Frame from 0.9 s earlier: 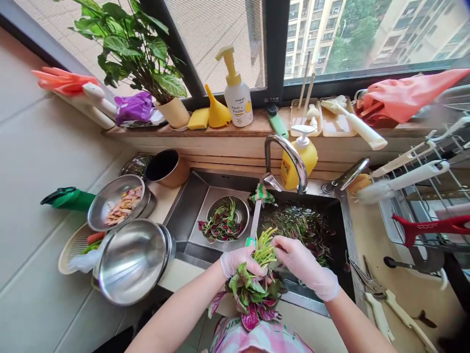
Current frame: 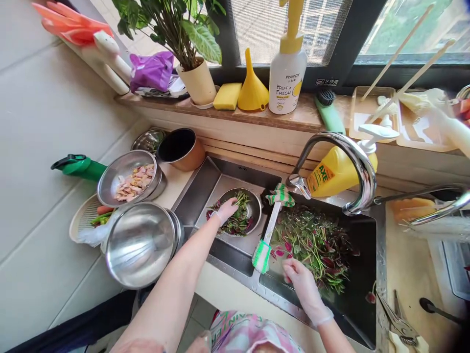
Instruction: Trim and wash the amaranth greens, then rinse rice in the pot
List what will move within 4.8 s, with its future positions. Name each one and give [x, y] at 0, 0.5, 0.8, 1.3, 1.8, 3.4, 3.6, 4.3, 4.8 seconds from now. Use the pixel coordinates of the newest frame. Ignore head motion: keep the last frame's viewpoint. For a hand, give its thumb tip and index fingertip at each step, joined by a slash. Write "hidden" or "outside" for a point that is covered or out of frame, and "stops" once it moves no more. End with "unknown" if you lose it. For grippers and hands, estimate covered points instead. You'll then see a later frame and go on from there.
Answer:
bunch of amaranth greens: hidden hidden hidden hidden hidden [307, 250] [296, 259] [300, 260] [300, 267]
left hand: [237, 207]/[237, 199] [243, 232]/[249, 225] [244, 241]/[248, 230] [143, 345]/[145, 336] [143, 347]/[160, 326] [299, 240]/[291, 234] [299, 242]/[296, 241] [299, 252]/[302, 248] [301, 256]/[302, 251]
right hand: [286, 265]/[285, 268] [296, 272]/[293, 275] [295, 281]/[292, 281] outside [154, 308]/[148, 294] [309, 259]/[307, 249] [297, 258]/[295, 248] [308, 254]/[307, 248] [302, 260]/[307, 266]

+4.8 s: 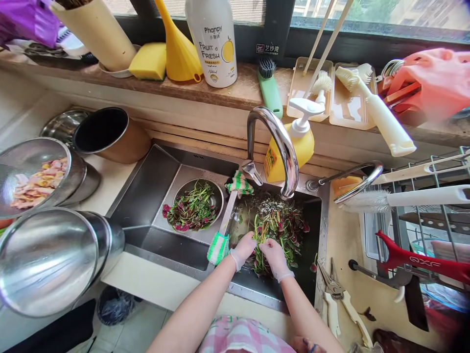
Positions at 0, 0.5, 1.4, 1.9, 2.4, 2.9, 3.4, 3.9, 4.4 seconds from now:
white-handled kitchen shears: [335, 291] [335, 291] [335, 291] [337, 295] [280, 261] [270, 255] [273, 255] stops
bunch of amaranth greens: [259, 250] [262, 250] [259, 253] [252, 253] stops
left hand: [261, 240]/[262, 235] [259, 243]/[264, 237] [266, 249]/[265, 249] [259, 245]/[258, 248] [255, 246]/[253, 251] [253, 245]/[250, 251] [254, 247]/[252, 251] [254, 248]/[251, 254] [254, 249]/[251, 256]
right hand: [260, 243]/[265, 249] [264, 240]/[263, 236] [280, 247]/[282, 239] [339, 316]/[352, 307] [288, 273]/[286, 270] [277, 265]/[278, 263] [279, 261]/[282, 261] [282, 259]/[285, 260] [282, 258]/[286, 260]

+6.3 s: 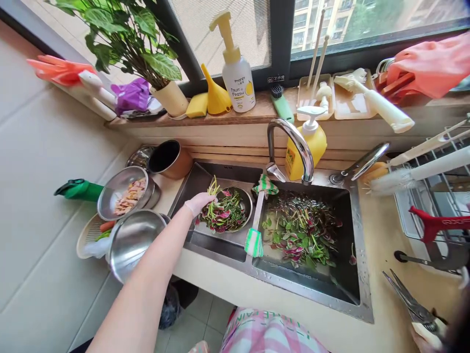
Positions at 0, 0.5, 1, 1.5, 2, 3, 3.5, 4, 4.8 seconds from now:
white-handled kitchen shears: hidden [402, 296] [402, 296] [402, 296] [402, 296] [381, 281] [421, 313] [322, 278] [307, 255]
bunch of amaranth greens: [216, 207] [224, 215] stops
bunch of amaranth greens: hidden [297, 238] [292, 240] [300, 241] [291, 239] [289, 243] [285, 246] [281, 245] [279, 245]
left hand: [223, 197]/[219, 201] [275, 231]/[277, 220] unknown

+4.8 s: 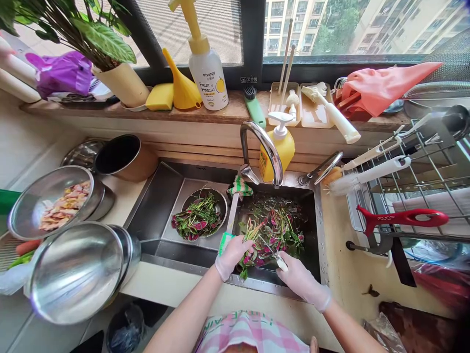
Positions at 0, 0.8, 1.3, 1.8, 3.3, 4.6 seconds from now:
white-handled kitchen shears: [275, 256] [278, 255] [284, 253] [281, 253] [258, 238] [272, 268]
bunch of amaranth greens: [251, 248] [256, 249] [254, 250] [254, 250] [243, 268] [236, 242]
left hand: [256, 241]/[251, 248] [257, 247]/[254, 251] [257, 244]/[252, 249] [253, 240]/[250, 247] [241, 276]/[251, 262] [246, 235]/[240, 229]
right hand: [280, 269]/[275, 263] [282, 267]/[278, 261] [286, 265]/[285, 264] [281, 262]/[280, 262] [253, 256]/[251, 243] [268, 284]/[265, 279]

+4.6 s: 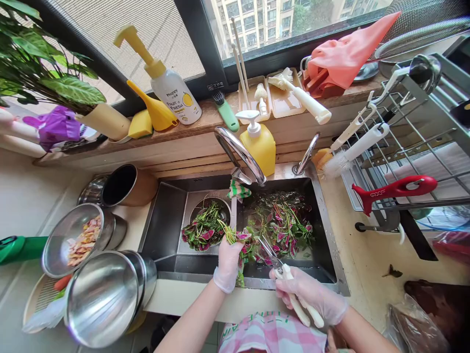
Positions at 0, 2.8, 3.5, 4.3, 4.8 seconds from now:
white-handled kitchen shears: [278, 266] [381, 275] stops
bunch of amaranth greens: [239, 246] [205, 229] stops
left hand: [248, 237]/[242, 232] [269, 251]/[269, 241] [268, 232]/[268, 229] [264, 226]/[264, 226] [267, 228]/[270, 231]
right hand: [274, 283]/[273, 278] [277, 221]/[276, 210] [284, 221]/[287, 216] [274, 225]/[277, 217] [275, 230]/[274, 221]

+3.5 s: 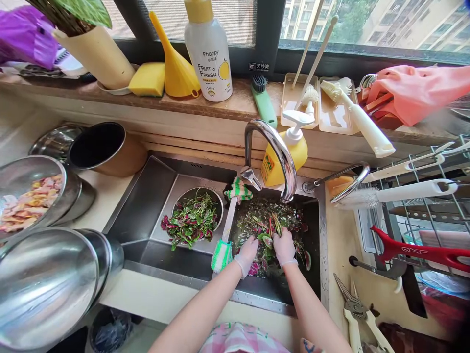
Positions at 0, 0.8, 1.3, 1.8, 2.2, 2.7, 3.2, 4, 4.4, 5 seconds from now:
white-handled kitchen shears: [356, 309] [356, 309] [356, 309] [356, 309] [356, 309] [366, 311] [277, 274] [275, 270] [274, 267] [278, 263]
bunch of amaranth greens: [264, 247] [261, 247] [261, 245] [260, 252] [264, 266] [257, 266] [253, 261] stops
right hand: [276, 233]/[280, 228] [266, 235]/[269, 226] [266, 240]/[265, 230] [265, 254]/[261, 250] [329, 300]/[331, 284] [363, 324]/[371, 305] [284, 292]/[276, 288] [282, 286]/[277, 284] [281, 279]/[277, 277] [283, 273]/[279, 271]

